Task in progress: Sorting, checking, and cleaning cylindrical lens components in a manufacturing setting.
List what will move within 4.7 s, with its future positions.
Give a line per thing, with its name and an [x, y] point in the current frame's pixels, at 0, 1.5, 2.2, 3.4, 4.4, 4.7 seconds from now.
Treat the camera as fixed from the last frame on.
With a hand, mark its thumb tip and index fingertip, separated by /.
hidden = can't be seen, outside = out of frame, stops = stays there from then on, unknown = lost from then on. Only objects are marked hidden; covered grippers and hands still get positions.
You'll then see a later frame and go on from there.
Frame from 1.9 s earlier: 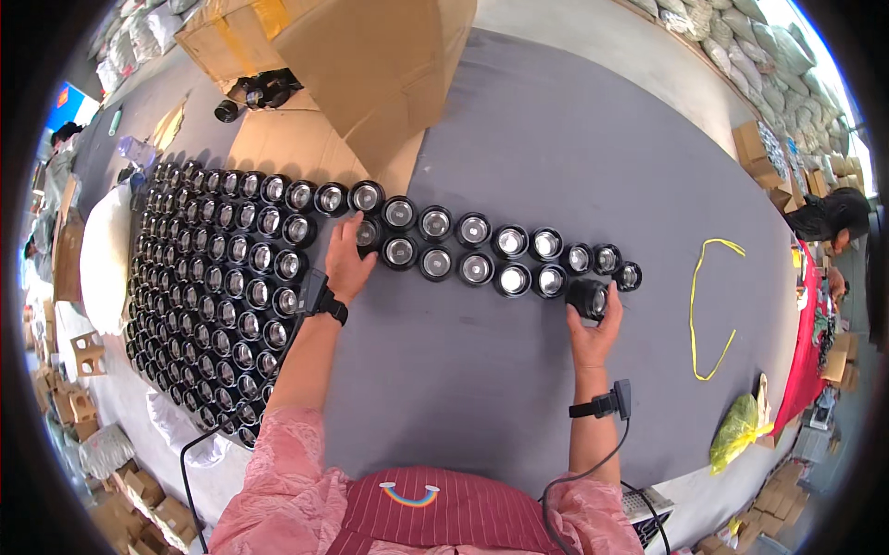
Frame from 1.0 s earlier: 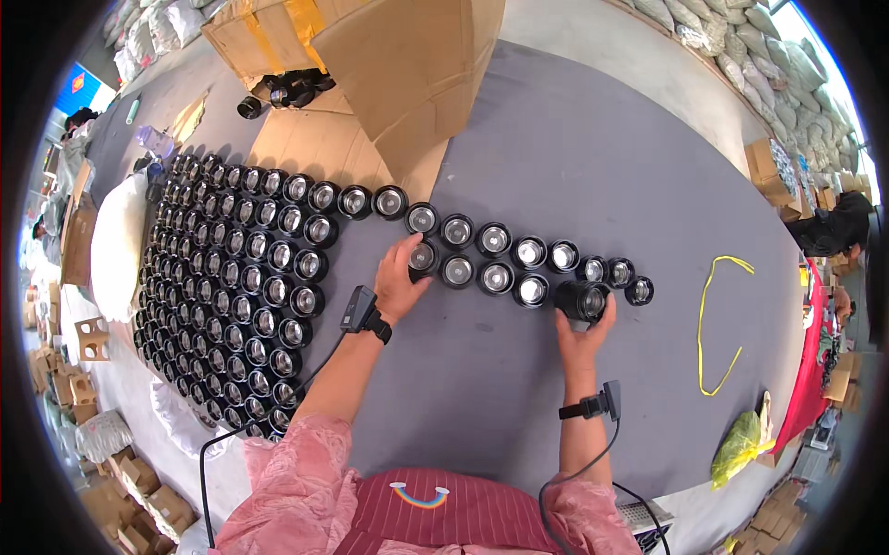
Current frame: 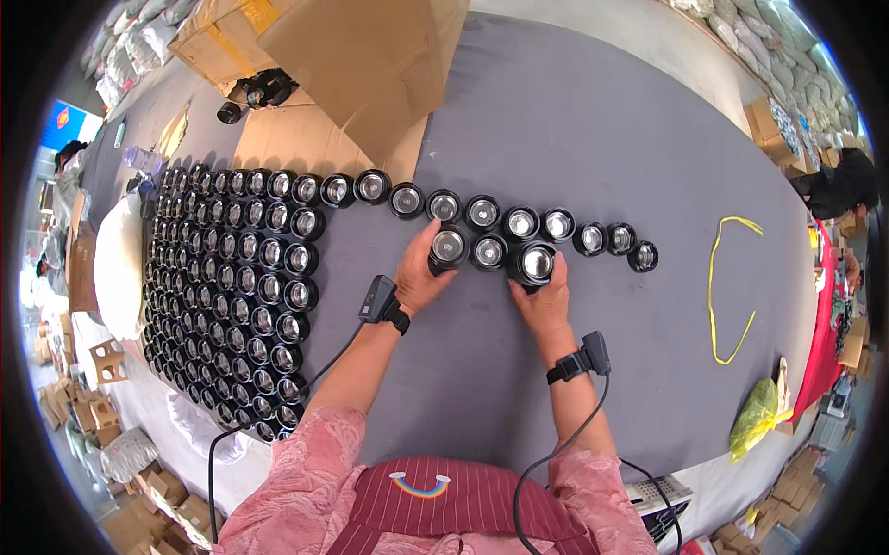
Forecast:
black cylindrical lens housing: [447, 247] [444, 314] [378, 298] [363, 344] [402, 464] [455, 486]
black cylindrical lens housing: hidden [451, 331] [391, 305] [371, 352] [358, 466] [383, 449]
short stack of black lens housings: [443, 261] [466, 362] [461, 323] [490, 254] [484, 261] [484, 261]
left hand: [452, 272]/[435, 216] [449, 361]/[436, 282] [387, 328]/[373, 277] [365, 374]/[355, 321] [359, 466]/[386, 423] [393, 455]/[396, 415]
right hand: [514, 283]/[556, 251] [462, 371]/[478, 312] [447, 337]/[472, 292] [477, 267]/[518, 240] [386, 485]/[402, 443] [456, 518]/[462, 444]

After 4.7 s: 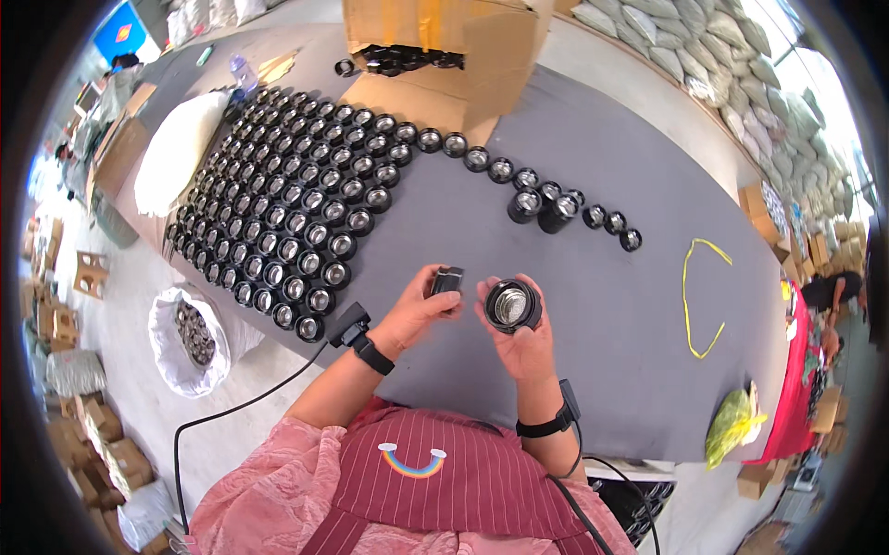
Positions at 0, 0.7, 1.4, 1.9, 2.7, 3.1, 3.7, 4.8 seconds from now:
black cylindrical lens housing: [513, 305] [514, 342] [523, 354] [551, 359] [549, 375] [559, 359] [595, 339] [580, 354]
black cylindrical lens housing: [446, 284] [438, 331] stops
round silver metal insert: [511, 305] hidden hidden [498, 349] hidden hidden [488, 366] [488, 366]
left hand: [453, 292]/[454, 274] [492, 315]/[516, 301] [499, 322]/[537, 323] [517, 333]/[520, 341] [539, 351]/[551, 350] [528, 347]/[538, 359] [426, 349]/[437, 352] [460, 367]/[466, 371]
right hand: [515, 327]/[519, 276] [494, 361]/[524, 327] [504, 372]/[526, 353] [529, 373]/[549, 369] [535, 391]/[580, 367] [543, 375]/[574, 342] [576, 344]/[604, 326] [598, 351]/[581, 342]

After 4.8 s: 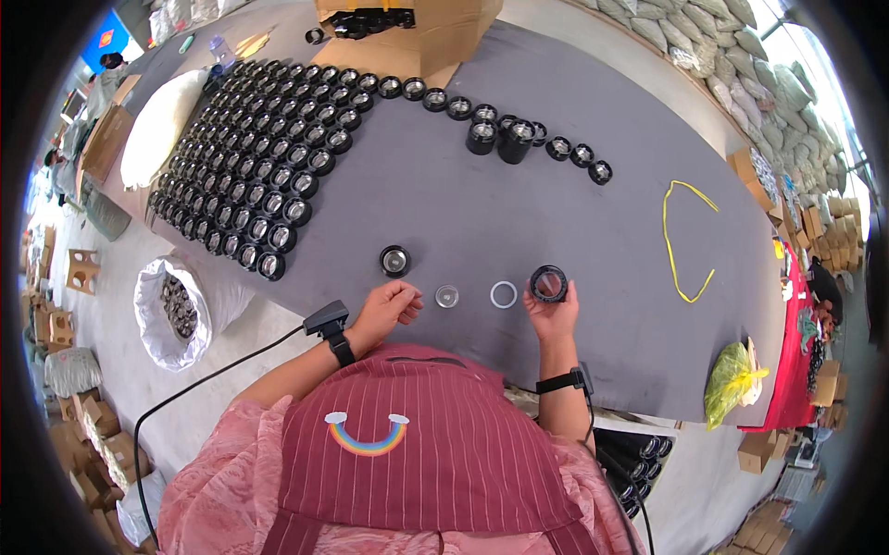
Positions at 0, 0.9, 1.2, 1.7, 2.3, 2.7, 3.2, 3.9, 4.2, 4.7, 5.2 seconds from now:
black cylindrical lens housing: [549, 284] [348, 257] [233, 223] [168, 179] [179, 83] hidden hidden hidden hidden hidden hidden
black ring-shaped lens housing: [314, 36] [314, 36] [314, 36] [314, 36] [314, 36] [314, 36] [314, 36] [323, 37] [313, 49] [308, 49] [305, 59]
left hand: [410, 290]/[419, 297] [338, 258]/[343, 244] [224, 227]/[229, 221] [160, 186]/[163, 185] [174, 85]/[178, 89] [185, 79]/[187, 79] [288, 65]/[292, 57] [320, 46]/[322, 44] [313, 57]/[316, 51] [308, 60]/[312, 56] [302, 73]/[302, 70]
right hand: [569, 280]/[548, 270] [430, 292]/[417, 291] [339, 241]/[336, 242] [223, 160]/[229, 163] [229, 137]/[236, 142] [246, 137]/[253, 142] [314, 170]/[320, 178] [339, 200]/[344, 211] [335, 203]/[341, 215] [335, 240]/[339, 255] [310, 312]/[308, 317]

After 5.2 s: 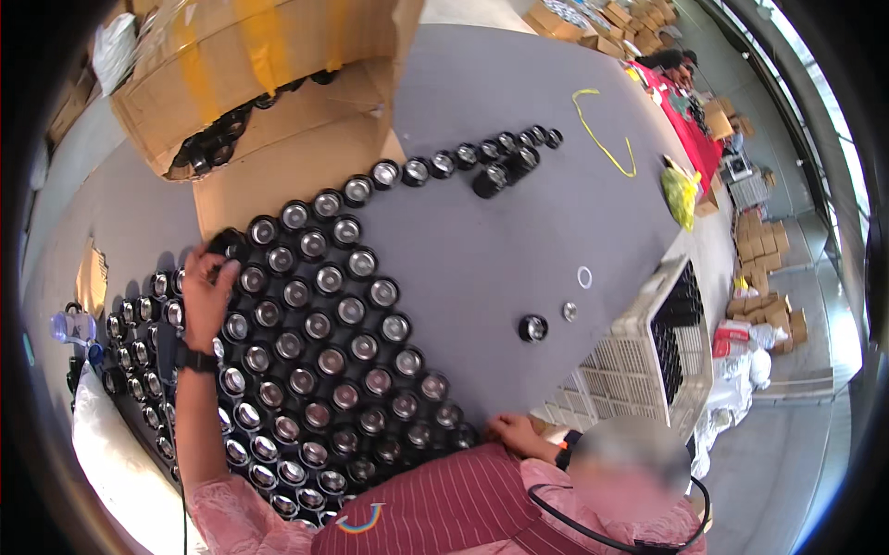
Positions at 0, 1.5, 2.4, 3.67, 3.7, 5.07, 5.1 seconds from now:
black ring-shaped lens housing: [228, 250] [610, 359] [572, 467] outside outside outside outside
white gasket ring: [585, 277] [636, 345] [581, 476] outside outside outside outside
left hand: [234, 270]/[226, 265] [602, 378]/[562, 336] [562, 476]/[524, 421] outside outside outside outside
right hand: [490, 422]/[487, 427] [615, 326]/[620, 320] [584, 439]/[576, 455] [157, 456]/[156, 443] [155, 452]/[153, 437] [167, 466]/[159, 457] [182, 474]/[171, 464]

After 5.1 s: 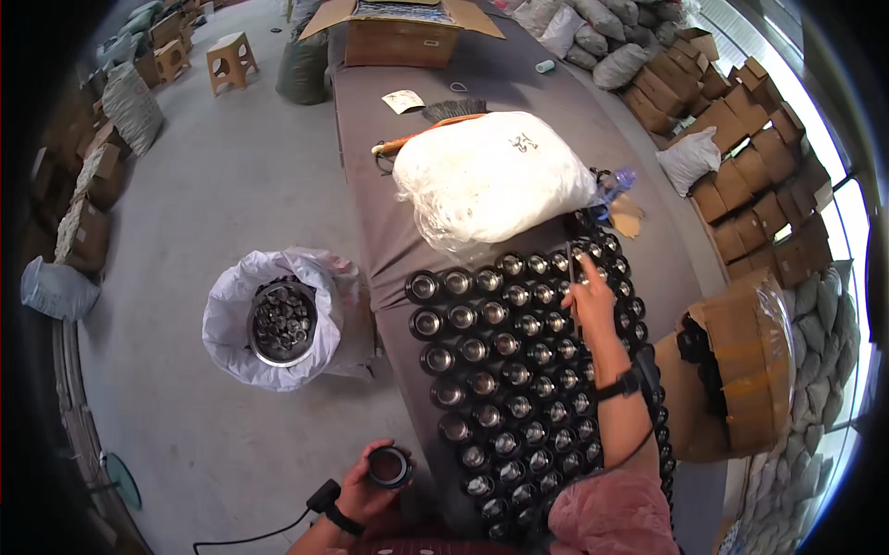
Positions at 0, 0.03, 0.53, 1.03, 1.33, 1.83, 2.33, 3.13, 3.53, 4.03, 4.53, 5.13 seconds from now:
black ring-shaped lens housing: [388, 466] [392, 469] [478, 549] outside outside outside outside outside outside outside [442, 548] [339, 470]
white gasket ring: [388, 466] [392, 469] [478, 549] outside outside hidden hidden hidden hidden hidden hidden hidden
thin dark stick: [572, 289] [575, 306] [647, 536] outside outside outside outside outside outside outside [516, 535] hidden
left hand: [363, 461]/[388, 442] [365, 465]/[391, 445] [450, 521]/[497, 527] outside outside outside outside outside outside outside [423, 532]/[451, 534] [313, 446]/[340, 446]
right hand: [578, 283]/[575, 269] [576, 301]/[572, 284] [647, 533]/[635, 530] outside outside outside outside outside outside outside [502, 546]/[498, 537] [556, 292]/[562, 277]

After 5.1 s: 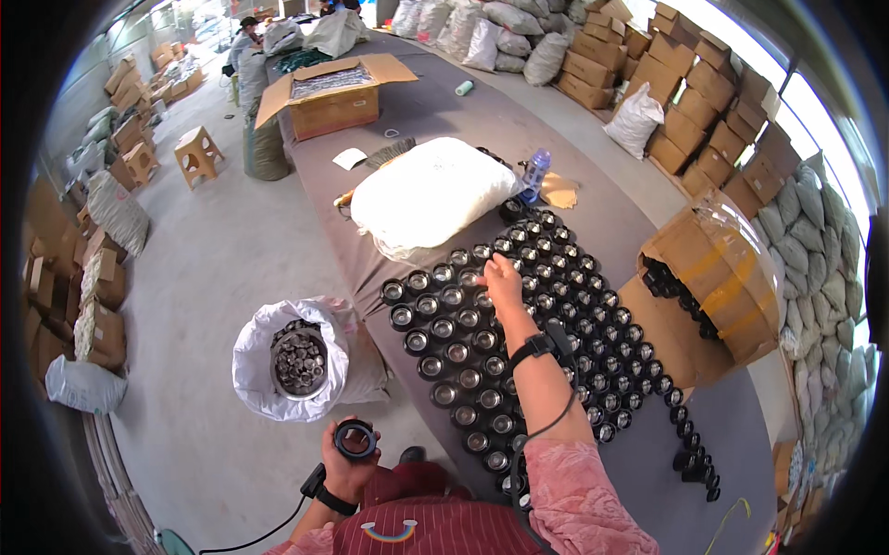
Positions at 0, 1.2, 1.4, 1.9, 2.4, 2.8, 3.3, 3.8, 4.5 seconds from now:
black ring-shaped lens housing: [354, 440] [588, 545] outside outside outside outside outside [655, 547] [598, 525]
round silver metal insert: hidden [592, 548] outside outside outside outside outside [654, 546] hidden
left hand: [330, 423]/[352, 419] [596, 526]/[603, 537] [639, 532]/[640, 544] outside outside outside outside outside/[676, 537] [563, 530]/[571, 509]
right hand: [486, 264]/[491, 254] [598, 551]/[600, 548] outside outside outside outside outside/[649, 549] [644, 551]/[666, 532] [583, 531]/[606, 516]

